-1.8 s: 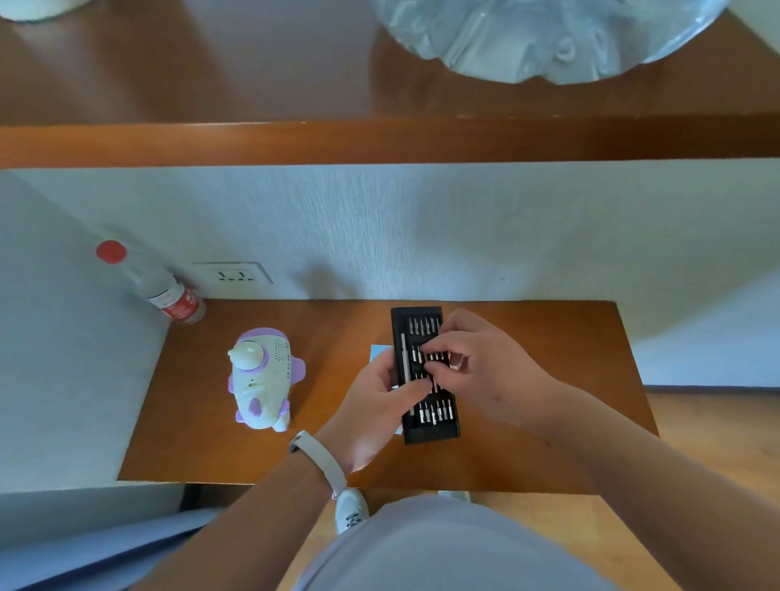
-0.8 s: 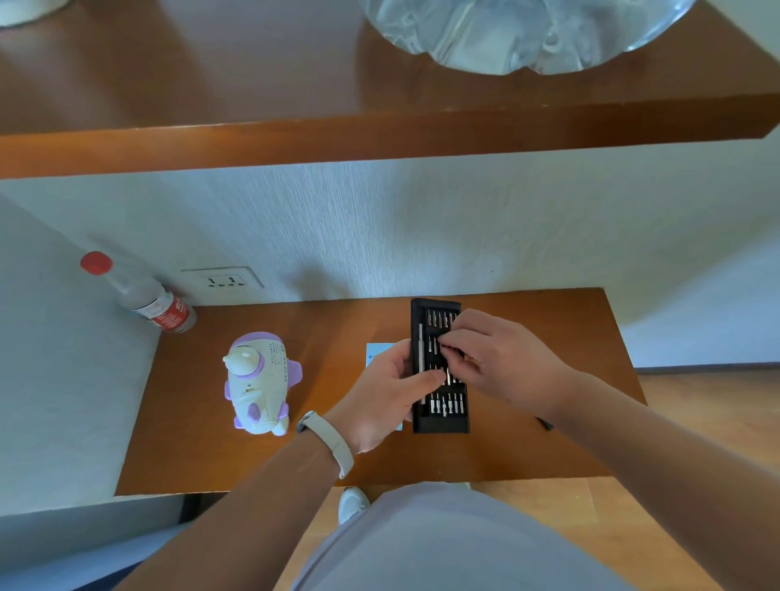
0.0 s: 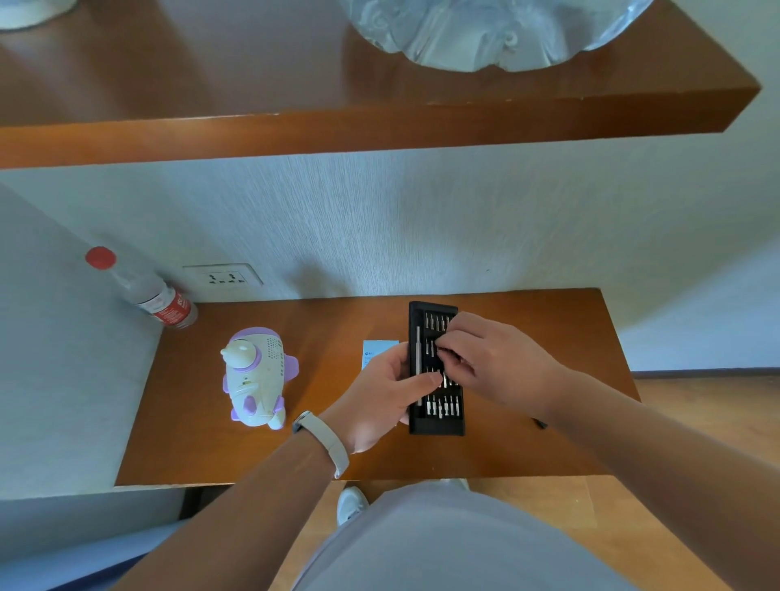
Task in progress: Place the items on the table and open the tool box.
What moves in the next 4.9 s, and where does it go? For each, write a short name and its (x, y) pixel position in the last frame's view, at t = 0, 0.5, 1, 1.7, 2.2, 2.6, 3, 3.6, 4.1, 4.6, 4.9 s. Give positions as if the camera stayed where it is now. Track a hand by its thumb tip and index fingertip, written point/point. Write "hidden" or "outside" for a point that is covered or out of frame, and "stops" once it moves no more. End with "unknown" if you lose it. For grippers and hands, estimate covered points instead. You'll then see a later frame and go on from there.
black screwdriver bit tray: (435, 368) (444, 379) (437, 384) (446, 365) (482, 357) (513, 359) (538, 356) (541, 359) (521, 364) (511, 362) (507, 370)
silver screwdriver handle: (418, 361) (422, 369) (414, 371) (417, 361) (433, 356) (452, 364) (467, 373) (466, 380) (458, 384) (453, 379) (445, 372)
left hand: (441, 374)/(443, 357) (444, 381)/(447, 362) (435, 382)/(438, 363) (437, 371)/(441, 353) (457, 365)/(458, 345) (459, 352)/(441, 302) (470, 352)/(465, 322) (468, 354)/(462, 334) (461, 357)/(454, 336) (458, 352)/(452, 342) (443, 347)/(444, 340)
right hand: (445, 355)/(445, 354) (445, 358)/(437, 349) (433, 362)/(428, 355) (476, 337)/(471, 343) (469, 346)/(446, 352) (472, 350)/(459, 341) (481, 349)/(475, 343) (482, 350)/(477, 346) (473, 354)/(467, 351) (469, 352)/(464, 349) (476, 363)/(471, 366)

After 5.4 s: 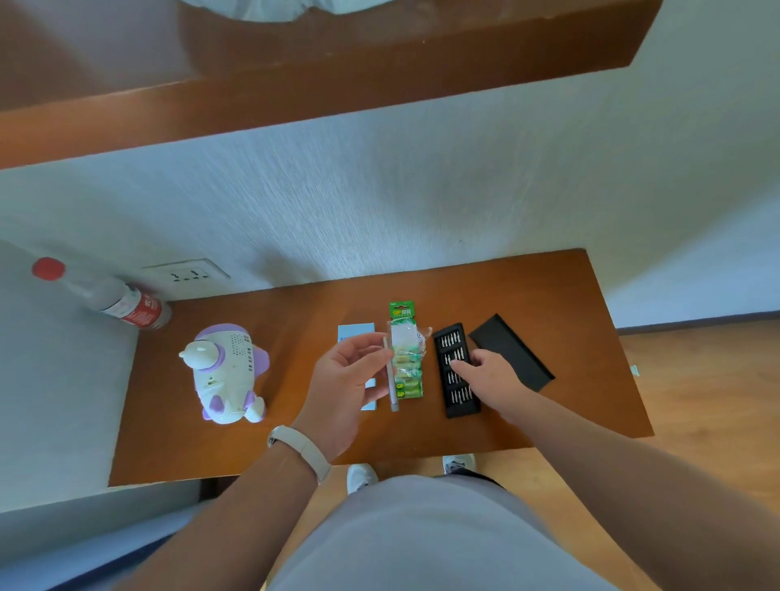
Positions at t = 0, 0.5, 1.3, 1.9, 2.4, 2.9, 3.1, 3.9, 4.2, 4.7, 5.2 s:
black screwdriver bit tray: (456, 370) (450, 357) stops
silver screwdriver handle: (390, 374) (375, 386) (392, 360) (387, 356) (379, 360) (389, 368) (396, 376) (394, 374) (347, 362) (206, 372) (217, 342)
small screwdriver bit: hidden hidden hidden (393, 349) (382, 354) (393, 364) (399, 371) (392, 334) (312, 327) (184, 362) (202, 327)
left hand: (384, 347)/(389, 339) (368, 358)/(369, 350) (387, 330)/(393, 324) (386, 347)/(397, 344) (372, 353)/(383, 349) (385, 361)/(394, 357) (391, 369)/(399, 368) (389, 345)/(400, 341) (323, 342)/(325, 338) (193, 369)/(189, 369) (180, 375)/(178, 368)
right hand: (453, 360)/(458, 370) (458, 347)/(471, 364) (446, 346)/(440, 330) (398, 352)/(392, 350) (379, 352)/(372, 356) (392, 360)/(385, 363) (399, 369)/(388, 375) (409, 358)/(406, 345) (332, 356)/(335, 354) (208, 375)/(212, 381) (222, 350)/(220, 357)

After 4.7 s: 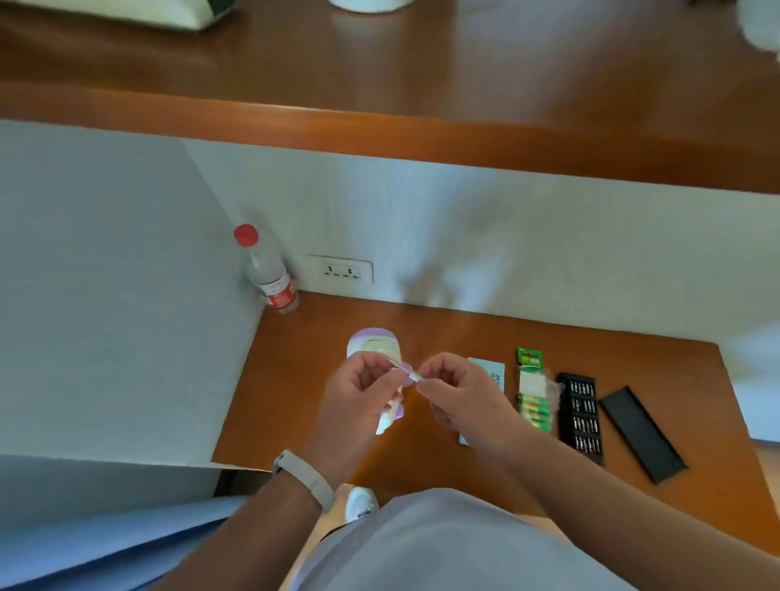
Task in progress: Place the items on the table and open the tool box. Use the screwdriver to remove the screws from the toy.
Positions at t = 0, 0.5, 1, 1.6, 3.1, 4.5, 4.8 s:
silver screwdriver handle: (413, 377) (399, 347) (410, 357) (412, 349) (490, 363) (515, 353) (520, 352)
small screwdriver bit: (392, 361) (385, 328) (393, 332) (395, 318) (436, 345) (472, 342) (473, 342)
white and purple toy airplane: (377, 359) (377, 359) (374, 377) (361, 366) (398, 325) (428, 321) (431, 320)
white battery cover: hidden (364, 399) (368, 397) (351, 392) (427, 370) (466, 362) (471, 363)
left hand: (400, 370)/(398, 369) (340, 368)/(331, 360) (370, 374)/(365, 365) (353, 363)/(353, 347) (408, 331)/(363, 294) (445, 331)/(393, 293) (448, 333)/(396, 290)
right hand: (414, 380)/(416, 387) (400, 356)/(403, 363) (405, 360)/(407, 364) (407, 346)/(407, 355) (476, 364)/(474, 366) (495, 346)/(507, 360) (495, 341)/(525, 370)

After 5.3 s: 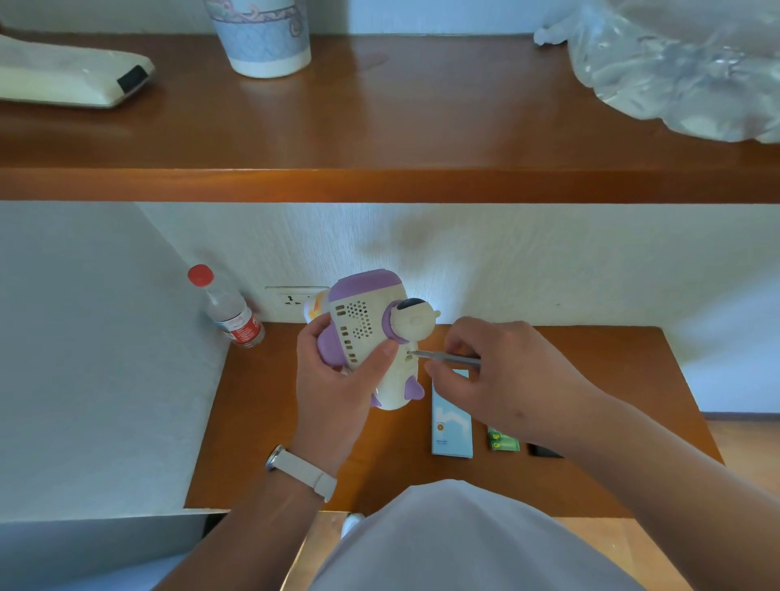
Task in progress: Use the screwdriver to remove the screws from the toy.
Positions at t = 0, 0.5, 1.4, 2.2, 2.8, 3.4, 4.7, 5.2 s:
silver screwdriver handle: (456, 358) (468, 363) (490, 362) (491, 362) (491, 370) (474, 382) (492, 380) (476, 365)
small screwdriver bit: (414, 353) (425, 359) (446, 357) (445, 358) (444, 364) (426, 376) (443, 373) (433, 359)
white and purple toy airplane: (373, 338) (383, 342) (399, 338) (396, 337) (394, 343) (375, 356) (391, 351) (388, 344)
white battery cover: (403, 374) (414, 380) (429, 378) (427, 377) (427, 384) (411, 397) (424, 393) (419, 382)
left hand: (390, 345)/(339, 313) (400, 355)/(350, 317) (415, 348)/(363, 308) (414, 347)/(360, 308) (413, 352)/(361, 314) (396, 365)/(338, 325) (409, 360)/(355, 323) (405, 351)/(354, 316)
right hand: (425, 362)/(445, 360) (447, 359)/(468, 369) (462, 365)/(477, 353) (469, 362)/(476, 354) (465, 371)/(479, 365) (443, 382)/(456, 372) (463, 376)/(490, 395) (453, 367)/(465, 357)

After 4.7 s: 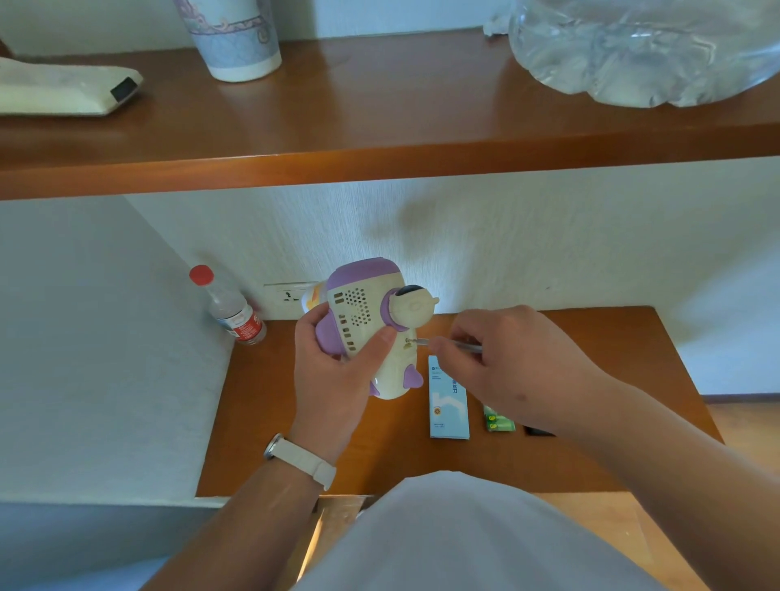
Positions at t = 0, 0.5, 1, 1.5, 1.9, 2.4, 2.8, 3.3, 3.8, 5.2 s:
silver screwdriver handle: (462, 345) (450, 334) (454, 327) (478, 325) (524, 349) (585, 386) (586, 391) (591, 388) hidden hidden
small screwdriver bit: (417, 341) (411, 333) (414, 325) (436, 321) (502, 337) (571, 370) (570, 376) (573, 374) hidden hidden
white and purple toy airplane: (372, 327) (369, 321) (375, 313) (383, 310) (419, 315) (490, 327) (506, 343) (520, 355) (541, 341) (549, 355)
tiny screw: hidden hidden hidden (413, 319) (445, 327) (510, 342) (526, 358) (540, 369) (567, 356) hidden
white battery cover: (403, 363) (399, 355) (403, 346) (409, 341) (440, 347) (506, 360) (524, 375) (539, 387) (566, 376) (573, 386)
left hand: (388, 333)/(338, 303) (384, 326)/(337, 297) (389, 316)/(346, 292) (394, 312)/(356, 287) (429, 312)/(394, 291) (510, 322)/(465, 308) (523, 343)/(478, 322) (538, 352)/(491, 334) (558, 345)/(512, 319) (569, 357)/(523, 336)
right hand: (433, 341)/(463, 360) (428, 337)/(441, 328) (433, 323)/(453, 337) (466, 326)/(474, 340) (531, 354)/(522, 358) (588, 398)/(587, 400) (592, 398)/(593, 402) (595, 390)/(596, 392) (586, 364)/(583, 363) (601, 379)/(603, 383)

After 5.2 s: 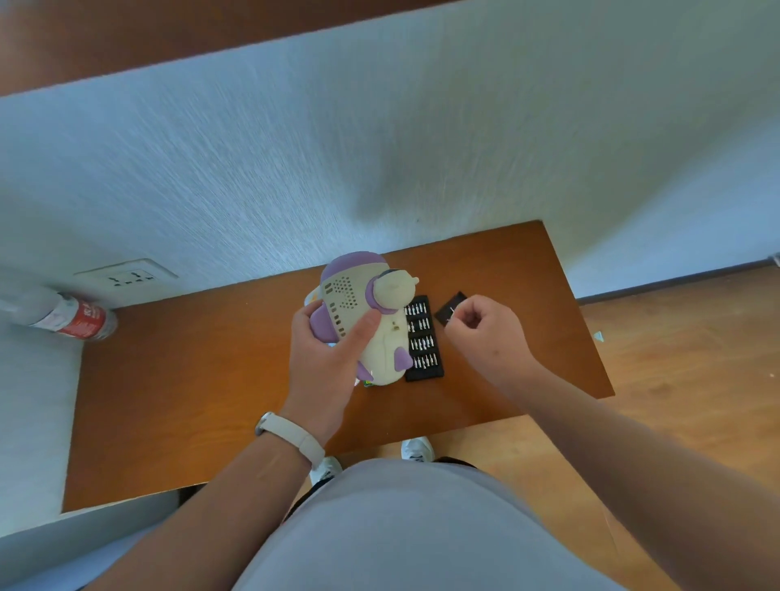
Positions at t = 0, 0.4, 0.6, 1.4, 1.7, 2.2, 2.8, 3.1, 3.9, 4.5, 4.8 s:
white and purple toy airplane: (364, 317) (356, 317) (355, 318) (405, 292) (394, 286) (373, 284) (354, 300) (349, 301) (322, 301) (310, 297) (296, 284)
white battery cover: (392, 349) (381, 349) (380, 348) (425, 344) (413, 348) (397, 354) (379, 362) (377, 357) (357, 353) (344, 384) (336, 374)
left hand: (380, 319)/(340, 298) (363, 318)/(325, 294) (362, 319)/(324, 295) (408, 300)/(372, 260) (401, 309)/(363, 254) (395, 348)/(347, 258) (374, 341)/(328, 274) (367, 341)/(322, 276) (339, 331)/(300, 282) (327, 318)/(290, 296) (317, 301)/(277, 286)
right hand: (449, 324)/(451, 328) (482, 331)/(484, 334) (485, 327)/(483, 330) (421, 324)/(418, 250) (402, 314)/(408, 233) (381, 322)/(401, 231) (363, 329)/(377, 247) (367, 331)/(369, 247) (346, 325)/(330, 263) (338, 319)/(343, 308) (326, 326)/(311, 322)

